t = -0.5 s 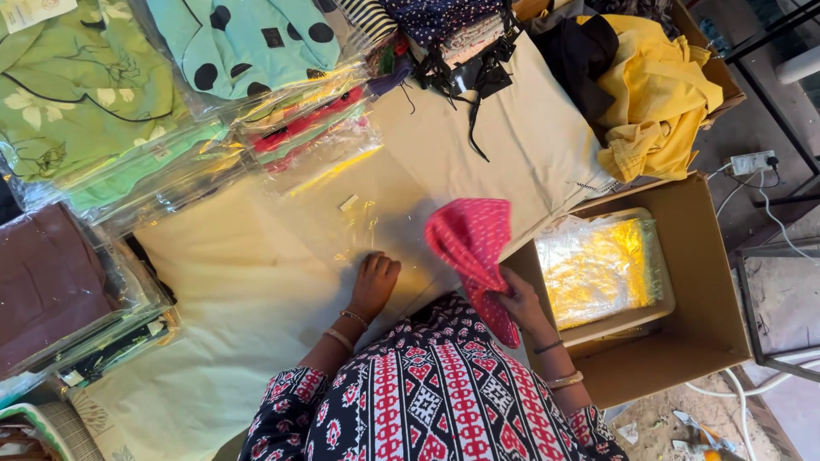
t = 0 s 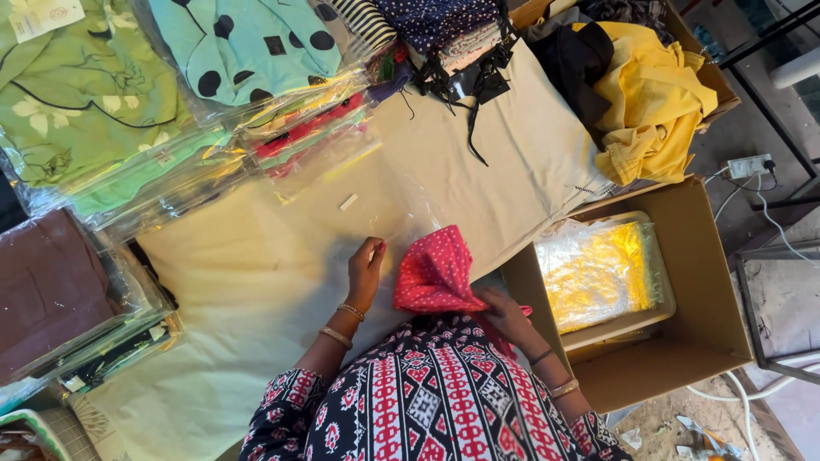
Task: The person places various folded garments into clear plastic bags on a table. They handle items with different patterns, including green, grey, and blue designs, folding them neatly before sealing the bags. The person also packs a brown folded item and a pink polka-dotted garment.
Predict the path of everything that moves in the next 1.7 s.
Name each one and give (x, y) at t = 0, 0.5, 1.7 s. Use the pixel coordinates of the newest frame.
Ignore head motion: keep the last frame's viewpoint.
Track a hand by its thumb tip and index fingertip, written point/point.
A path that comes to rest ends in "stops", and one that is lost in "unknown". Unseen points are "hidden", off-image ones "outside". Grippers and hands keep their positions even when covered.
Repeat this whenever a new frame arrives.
pink polka-dotted garment: (439, 275) (441, 283) (401, 247)
left hand: (384, 246)/(382, 246) (387, 245)/(388, 241) (405, 270)/(405, 250)
right hand: (486, 314)/(474, 292) (480, 315)/(467, 292) (436, 258)/(440, 223)

